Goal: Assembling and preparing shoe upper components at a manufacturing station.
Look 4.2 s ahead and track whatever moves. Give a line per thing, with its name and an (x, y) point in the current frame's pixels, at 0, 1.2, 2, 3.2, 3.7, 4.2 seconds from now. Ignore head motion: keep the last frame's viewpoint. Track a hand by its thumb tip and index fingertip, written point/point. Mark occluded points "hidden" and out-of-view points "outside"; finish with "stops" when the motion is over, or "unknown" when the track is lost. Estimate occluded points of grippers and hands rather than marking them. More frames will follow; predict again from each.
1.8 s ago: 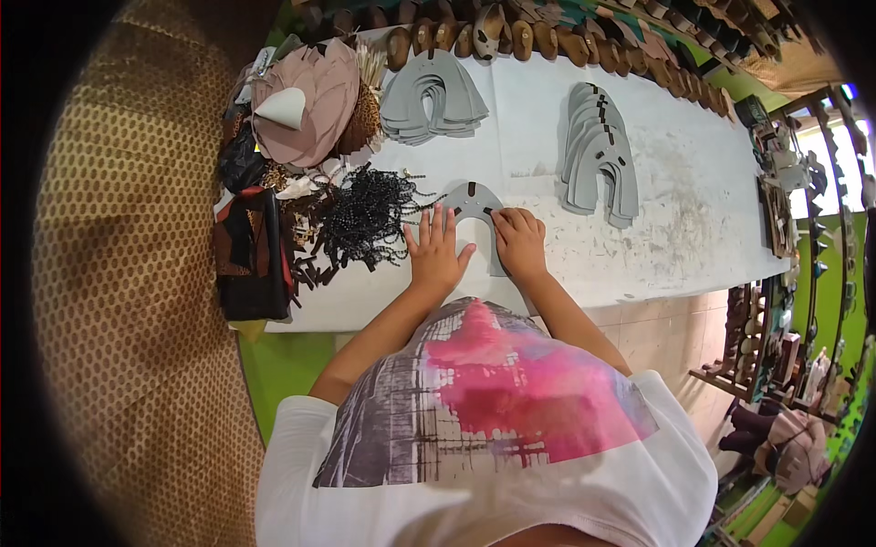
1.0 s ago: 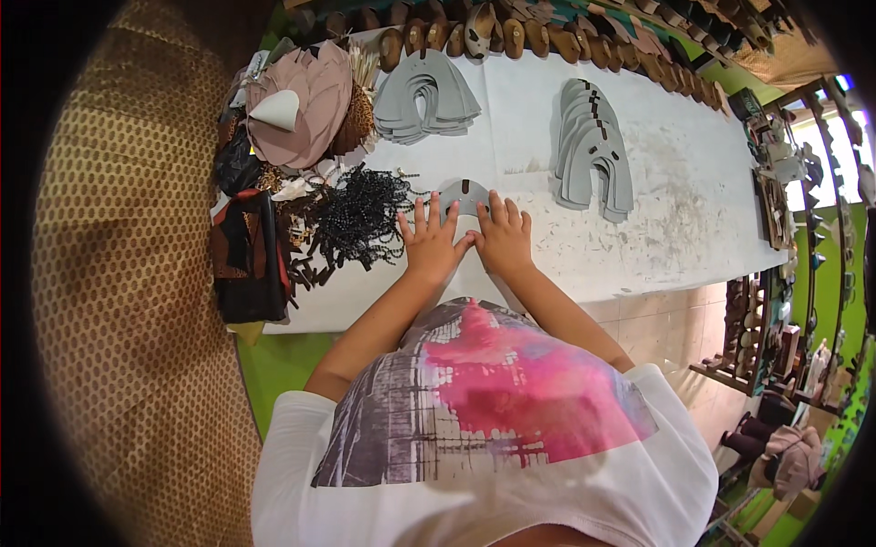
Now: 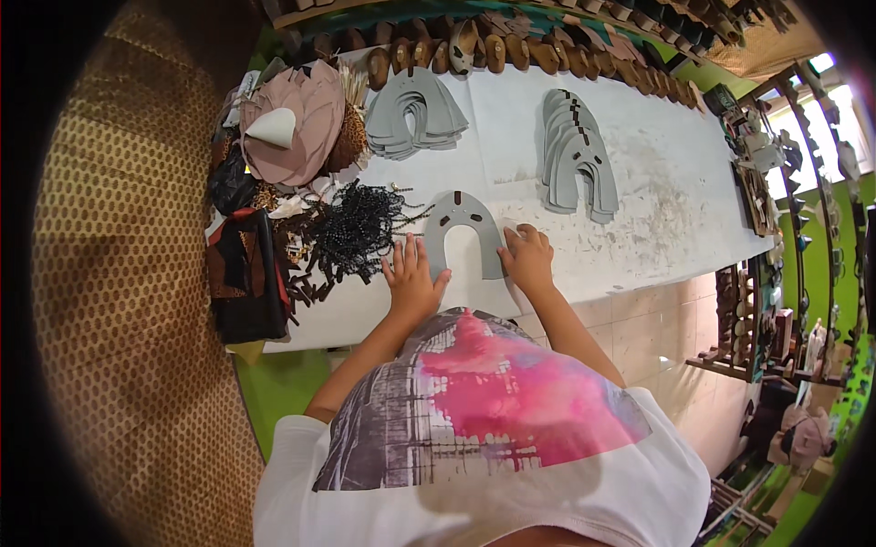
gray U-shaped shoe upper: (458, 212) (588, 148) stops
gray U-shaped shoe upper: (413, 83) (413, 83) (413, 83) (411, 86) (422, 117) (457, 212)
left hand: (447, 274)/(420, 241) (550, 167)/(536, 156) (399, 149)/(394, 138) (374, 128)/(374, 123) (398, 154)/(394, 152) (426, 280)/(421, 277)
right hand: (500, 253)/(509, 231) (604, 174)/(614, 164) (485, 155)/(483, 136) (454, 129)/(453, 126) (463, 159)/(463, 153) (506, 271)/(506, 260)

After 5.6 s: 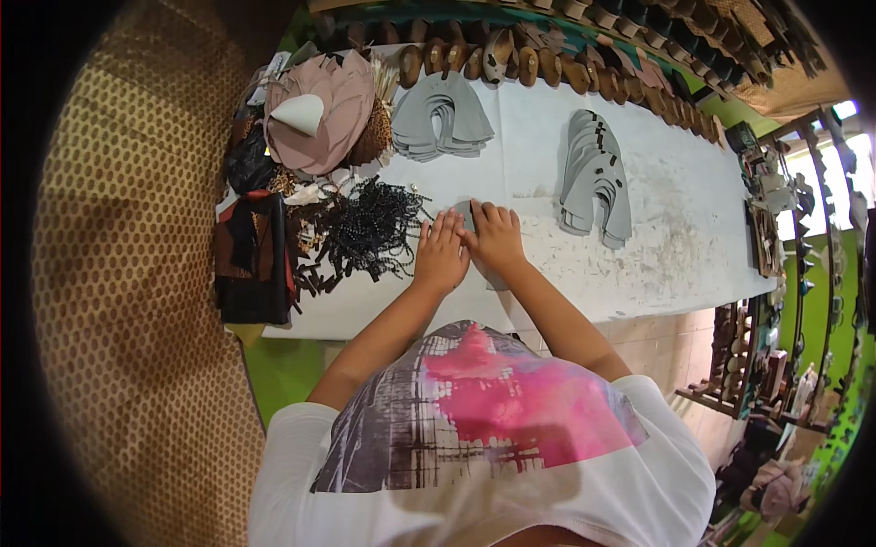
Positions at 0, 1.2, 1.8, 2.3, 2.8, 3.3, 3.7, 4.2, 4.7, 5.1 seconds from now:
small dark brown strip: hidden hidden hidden hidden hidden hidden (341, 262) (336, 256) (341, 249) (338, 233)
left hand: (465, 247)/(459, 216) (470, 250)/(468, 221) (475, 248)/(470, 220) (403, 247)/(407, 239) (330, 226)/(334, 219) (321, 245)/(325, 239) (338, 271)/(333, 259) (329, 261)/(324, 256) (325, 247)/(320, 242) (328, 233)/(327, 230)
right hand: (461, 231)/(477, 203) (480, 239)/(482, 224) (484, 237)/(484, 221) (412, 254)/(408, 244) (356, 279)/(352, 275) (346, 277)/(345, 275) (347, 266)/(346, 262) (341, 257)/(343, 253) (345, 260)/(346, 250) (353, 242)/(345, 236)

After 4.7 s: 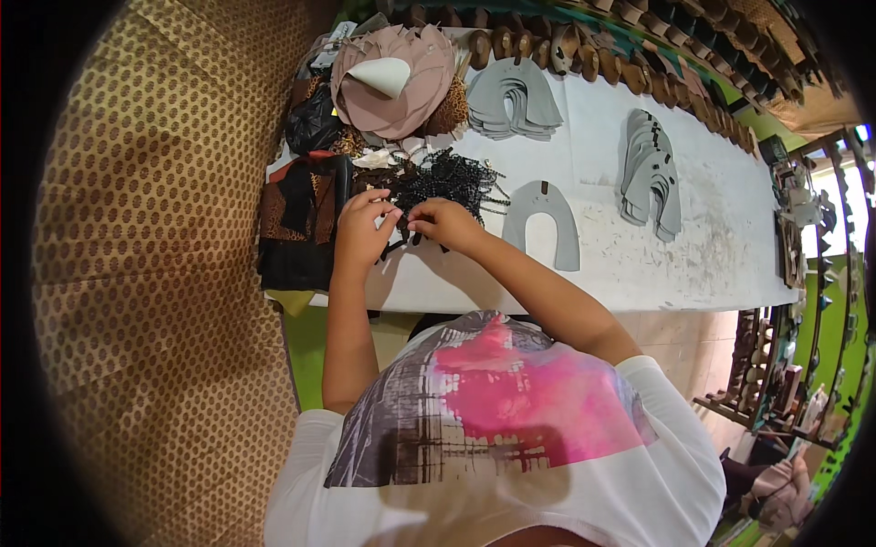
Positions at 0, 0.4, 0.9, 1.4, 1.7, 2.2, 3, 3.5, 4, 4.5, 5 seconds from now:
small dark brown strip: (407, 219) (411, 199) (445, 202) (480, 207) (489, 209) (503, 211) (537, 235) (553, 220) (548, 218) stops
left hand: (395, 212)/(388, 208) (403, 198)/(400, 195) (434, 199)/(431, 198) (474, 210)/(469, 207) (482, 213)/(477, 210) (497, 213)/(498, 212) (532, 235)/(528, 232) (533, 230)/(530, 223) (523, 209)/(517, 181) (526, 218)/(525, 198) (533, 216)/(525, 197)
right hand: (411, 229)/(412, 220) (426, 210)/(416, 204) (451, 207)/(453, 210) (484, 209)/(483, 214) (493, 212)/(491, 216) (508, 214)/(507, 218) (545, 230)/(541, 232) (556, 223)/(553, 225) (551, 222)/(552, 221) (550, 218)/(554, 217) (550, 213)/(553, 213)

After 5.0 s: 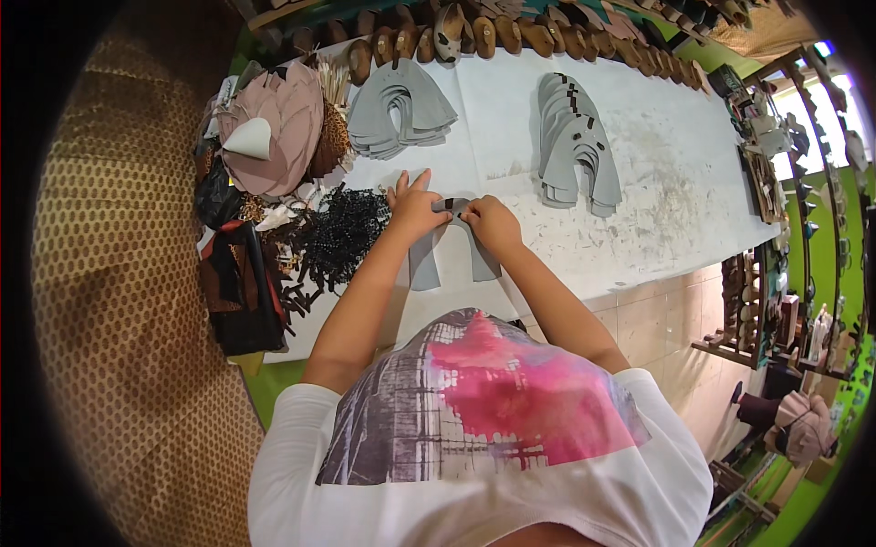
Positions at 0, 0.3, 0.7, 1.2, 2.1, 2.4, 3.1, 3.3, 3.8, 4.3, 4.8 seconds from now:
left hand: (449, 223)/(439, 204) (451, 224)/(438, 210) (453, 220)/(434, 213) (459, 223)/(439, 215) (456, 222)/(452, 221) (454, 220)/(449, 219) (450, 218)/(446, 220) (450, 219)/(445, 221) (445, 218)/(442, 219) (452, 215)/(446, 218) (447, 205)/(434, 213)
right hand: (466, 216)/(470, 215) (462, 222)/(467, 219) (462, 239)/(465, 222) (463, 243)/(466, 222) (467, 247)/(471, 233) (467, 247)/(471, 232) (469, 246)/(472, 229) (470, 246)/(471, 228) (468, 247)/(468, 229) (469, 244)/(470, 230) (467, 245)/(467, 224)

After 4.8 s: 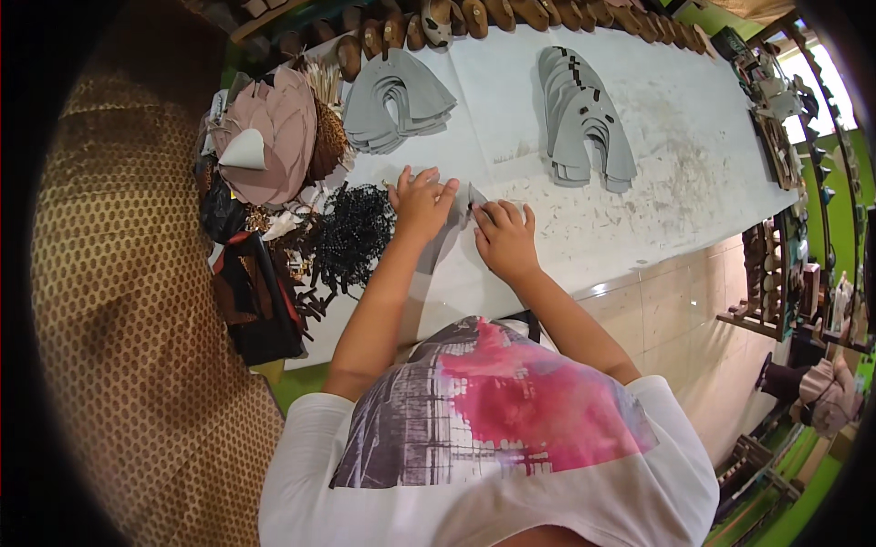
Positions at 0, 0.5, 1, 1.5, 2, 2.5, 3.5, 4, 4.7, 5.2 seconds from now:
left hand: (456, 192)/(444, 201) (442, 204)/(423, 199) (455, 174)/(450, 165) (459, 199)/(458, 196) (457, 182)/(450, 182) (467, 199)/(446, 187) (464, 225)/(466, 194) (465, 228)/(466, 195) (478, 224)/(470, 189) (374, 244)/(361, 226)

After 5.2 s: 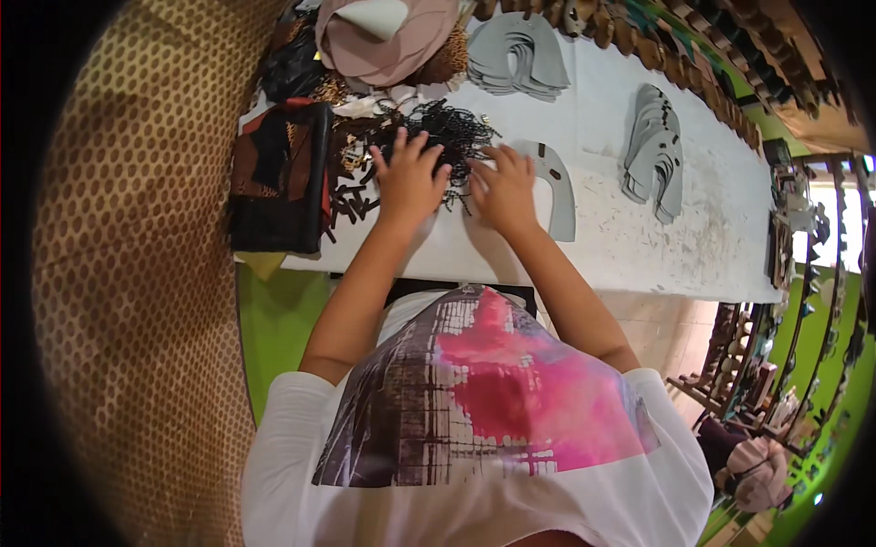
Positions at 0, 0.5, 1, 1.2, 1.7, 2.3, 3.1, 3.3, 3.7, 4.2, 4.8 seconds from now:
gray U-shaped shoe upper: (543, 161) (543, 161) (543, 161) (543, 161) (543, 161) (530, 165) (523, 161) stops
small dark brown strip: hidden hidden (371, 145) (385, 153) (453, 152) (505, 168) (515, 173) (515, 173) (515, 170) (515, 166) hidden
left hand: (446, 170)/(438, 148) (335, 178)/(329, 165) (367, 161)/(361, 148) (379, 160)/(374, 150) (449, 144)/(447, 144) (496, 169)/(493, 166) (503, 172)/(503, 171) stops
right hand: (476, 182)/(471, 165) (383, 177)/(375, 174) (376, 150)/(376, 144) (390, 150)/(391, 142) (466, 164)/(463, 151) (547, 180)/(548, 166) (527, 165)/(533, 151) (526, 169)/(527, 155) (526, 166)/(530, 158) (525, 173)/(531, 168) (522, 159)/(526, 171)

